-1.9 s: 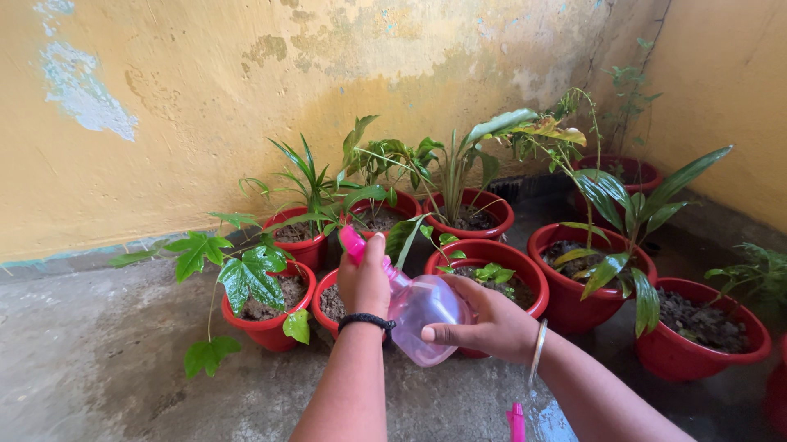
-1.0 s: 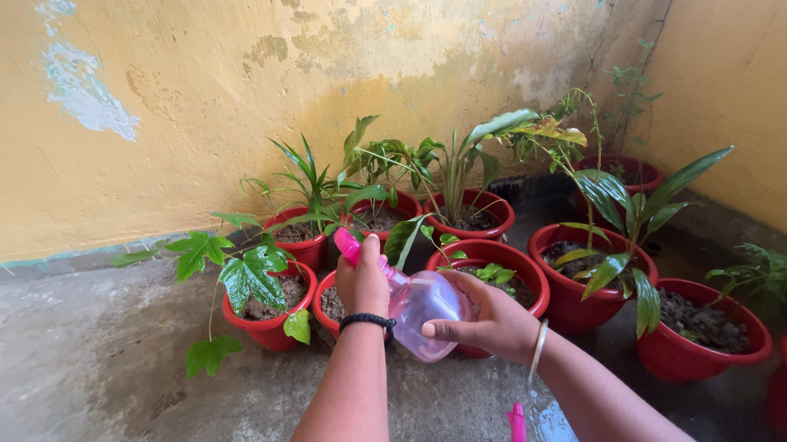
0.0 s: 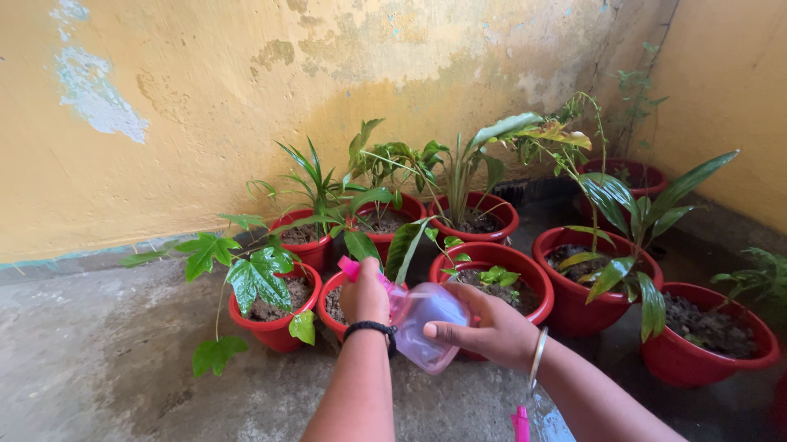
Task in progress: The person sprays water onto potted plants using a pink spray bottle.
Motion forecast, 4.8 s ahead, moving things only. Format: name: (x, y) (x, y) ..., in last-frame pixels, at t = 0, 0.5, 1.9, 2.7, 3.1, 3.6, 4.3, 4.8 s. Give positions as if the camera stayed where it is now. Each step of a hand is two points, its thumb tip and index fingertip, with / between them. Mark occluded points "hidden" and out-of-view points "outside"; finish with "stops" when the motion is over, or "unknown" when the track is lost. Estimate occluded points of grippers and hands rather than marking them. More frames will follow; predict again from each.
pink spray bottle: (408, 314) (405, 309) (358, 307) (326, 310) (313, 300) (297, 305) (291, 301) (291, 300)
left hand: (370, 257)/(373, 269) (369, 247)/(373, 255) (321, 238)/(327, 248) (281, 251)/(295, 266) (270, 237)/(276, 242) (250, 246)/(256, 251) (236, 242)/(238, 251) (241, 241)/(245, 251)
right hand: (433, 334)/(441, 288) (429, 335)/(438, 281) (385, 344)/(395, 282) (343, 332)/(360, 282) (327, 348)/(350, 269) (309, 348)/(333, 271) (306, 341)/(329, 265) (306, 346)/(331, 263)

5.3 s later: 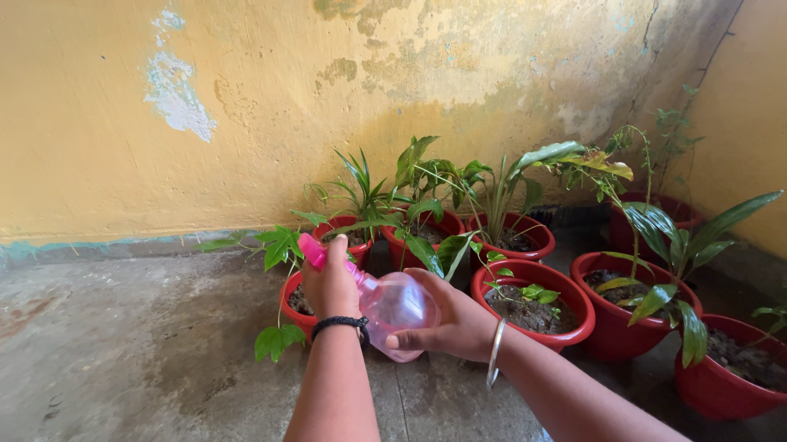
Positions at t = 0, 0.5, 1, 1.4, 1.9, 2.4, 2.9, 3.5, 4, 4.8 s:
pink spray bottle: (375, 302) (399, 305) (455, 310) (468, 315) (473, 314) (486, 313) (515, 321) (559, 324) (593, 337) (588, 336)
left hand: (338, 236)/(333, 245) (372, 237)/(372, 242) (428, 235)/(433, 248) (439, 242)/(439, 250) (443, 244)/(443, 250) (467, 251)/(457, 260) (499, 259)/(493, 262) (539, 264)/(534, 270) (571, 276)/(568, 283) (575, 280)/(564, 285)
right hand: (394, 346)/(402, 273) (413, 352)/(417, 286) (471, 355)/(480, 280) (488, 356)/(492, 286) (493, 354)/(494, 287) (506, 349)/(505, 285) (532, 357)/(540, 296) (579, 354)/(583, 297) (613, 367)/(618, 309) (606, 365)/(609, 317)

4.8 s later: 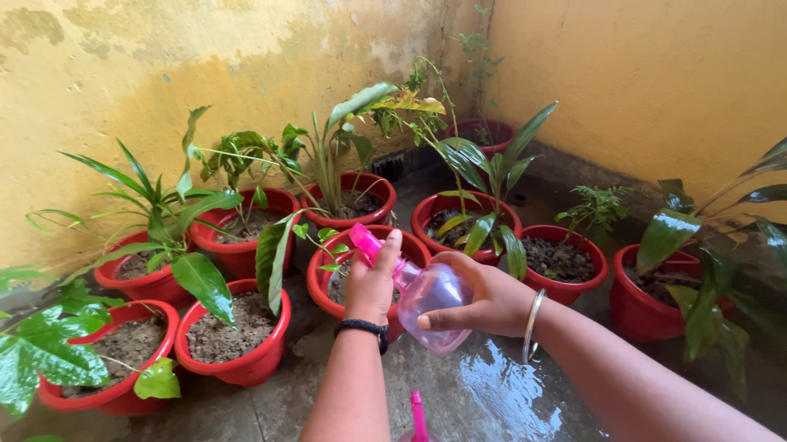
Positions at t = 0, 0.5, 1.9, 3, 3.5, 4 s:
pink spray bottle: (417, 291) (399, 256) (511, 266) (516, 268) (504, 273) (453, 264)
left hand: (394, 234)/(391, 239) (388, 243)/(389, 245) (485, 259)/(483, 264) (494, 273)/(488, 268) (485, 285)/(473, 272) (432, 270)/(429, 259)
right hand: (427, 325)/(433, 262) (420, 243)/(415, 246) (527, 190)/(518, 204) (523, 192)/(520, 208) (494, 202)/(499, 217) (460, 183)/(459, 192)

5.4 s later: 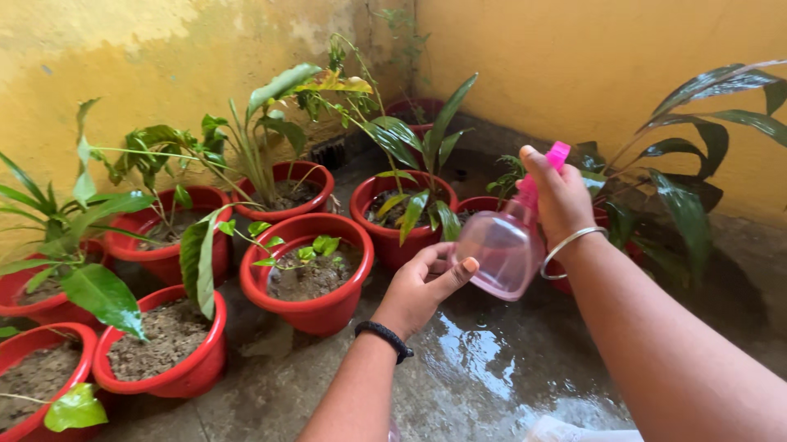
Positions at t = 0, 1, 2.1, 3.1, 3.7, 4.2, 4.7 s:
pink spray bottle: (510, 233) (441, 300) (435, 349) stops
pink spray bottle: (393, 433) (393, 433) (393, 433) (393, 433) (367, 440) (355, 403) (364, 327)
left hand: (470, 267)/(457, 249) (423, 252)/(432, 257) (439, 305)/(442, 326) (375, 325)/(372, 353) (371, 356)/(375, 397) (353, 324)/(370, 345) (387, 365)/(346, 296)
right hand: (530, 147)/(525, 165) (423, 281)/(434, 235) (442, 359)/(435, 326) (375, 371)/(385, 338) (363, 419)/(377, 379) (361, 359)/(369, 346) (386, 232)/(394, 244)

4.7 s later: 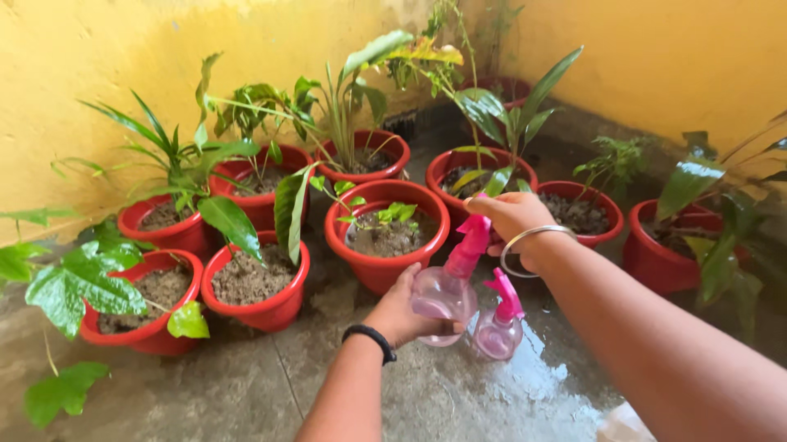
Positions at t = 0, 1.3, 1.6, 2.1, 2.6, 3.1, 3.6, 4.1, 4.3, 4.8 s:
pink spray bottle: (450, 285) (555, 223) (572, 220) (601, 223) (622, 209) (655, 196) (754, 202) outside outside outside
left hand: (458, 331)/(418, 262) (565, 257)/(515, 218) (572, 239)/(515, 202) (597, 249)/(534, 216) (614, 276)/(549, 196) (640, 266)/(575, 185) (727, 277)/(654, 177) outside/(751, 172) outside/(781, 170) outside
right hand: (469, 201)/(474, 215) (545, 152)/(558, 175) (584, 151)/(589, 197) (606, 154)/(628, 192) (637, 140)/(632, 182) (667, 123)/(672, 154) (786, 121)/(765, 151) outside outside outside

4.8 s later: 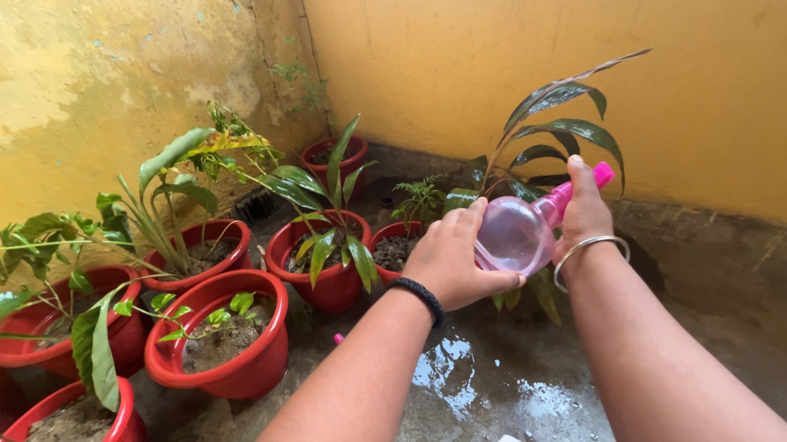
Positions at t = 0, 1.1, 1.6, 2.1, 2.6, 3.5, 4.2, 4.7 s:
pink spray bottle: (532, 221) (460, 236) (447, 236) (450, 246) (494, 225) (333, 253) (278, 296) (253, 309)
left hand: (517, 282)/(478, 197) (463, 303)/(417, 235) (469, 306)/(391, 235) (471, 299)/(399, 237) (500, 286)/(442, 216) (358, 308)/(307, 273) (300, 343)/(246, 323) (277, 356)/(212, 340)
right hand: (579, 160)/(563, 177) (468, 160)/(482, 173) (438, 162)/(470, 169) (449, 169)/(470, 186) (514, 152)/(520, 184) (315, 200)/(355, 200) (260, 246)/(289, 251) (234, 257)/(260, 265)

